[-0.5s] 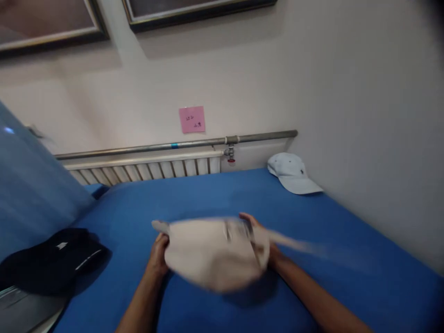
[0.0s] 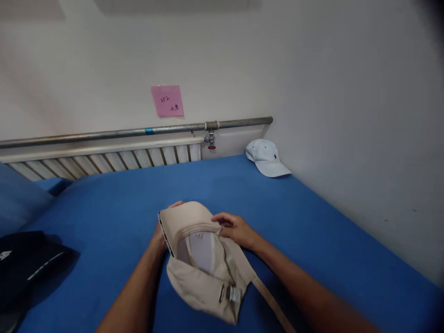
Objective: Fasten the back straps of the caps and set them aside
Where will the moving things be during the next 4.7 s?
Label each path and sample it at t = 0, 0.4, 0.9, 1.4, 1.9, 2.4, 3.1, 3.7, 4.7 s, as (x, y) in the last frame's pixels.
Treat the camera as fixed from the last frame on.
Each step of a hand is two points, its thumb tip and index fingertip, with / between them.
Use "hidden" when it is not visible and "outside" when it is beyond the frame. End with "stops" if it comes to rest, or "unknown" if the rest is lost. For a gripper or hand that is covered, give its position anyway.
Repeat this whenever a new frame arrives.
beige baseball cap: (203, 259) (212, 230) (216, 222) (214, 218) (208, 221) (203, 230) (201, 224) (197, 225) (198, 226)
left hand: (180, 211)/(180, 205) (181, 224)/(179, 205) (211, 254)/(214, 235) (187, 234)/(188, 234) (187, 233)/(187, 231) (183, 231)/(188, 229) (187, 235)/(192, 235) (192, 242)/(195, 245) (188, 239)/(191, 238)
right hand: (220, 232)/(212, 221) (233, 215)/(227, 205) (237, 211)/(231, 201) (240, 205)/(234, 202) (234, 245)/(227, 245) (218, 223)/(217, 228) (220, 218)/(217, 224) (213, 231)/(201, 225) (206, 233)/(206, 232)

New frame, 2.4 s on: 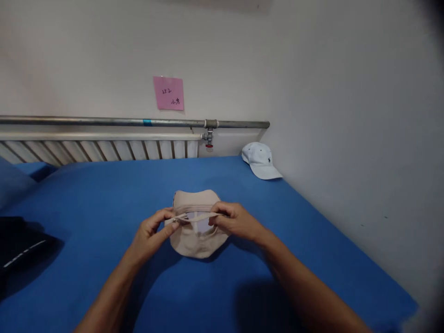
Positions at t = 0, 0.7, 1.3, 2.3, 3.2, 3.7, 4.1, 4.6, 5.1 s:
left hand: (178, 223)/(182, 222) (180, 228)/(185, 228) (185, 235)/(187, 238) (181, 231)/(184, 231) (183, 230)/(182, 232) (185, 230)/(183, 233) (189, 230)/(187, 236) (191, 232)/(188, 238) (193, 232)/(189, 239)
right hand: (212, 218)/(210, 222) (214, 213)/(211, 218) (208, 225)/(197, 218) (200, 226)/(200, 226) (197, 233)/(196, 233) (196, 233)/(196, 232) (193, 234)/(193, 232) (198, 237)/(193, 234) (199, 238)/(194, 234)

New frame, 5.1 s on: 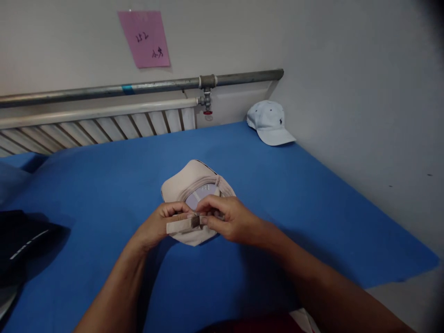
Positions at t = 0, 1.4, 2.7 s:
left hand: (195, 213)/(192, 220) (194, 232)/(190, 223) (187, 232)/(198, 219)
right hand: (203, 219)/(196, 216) (195, 234)/(203, 232) (195, 222)/(185, 225)

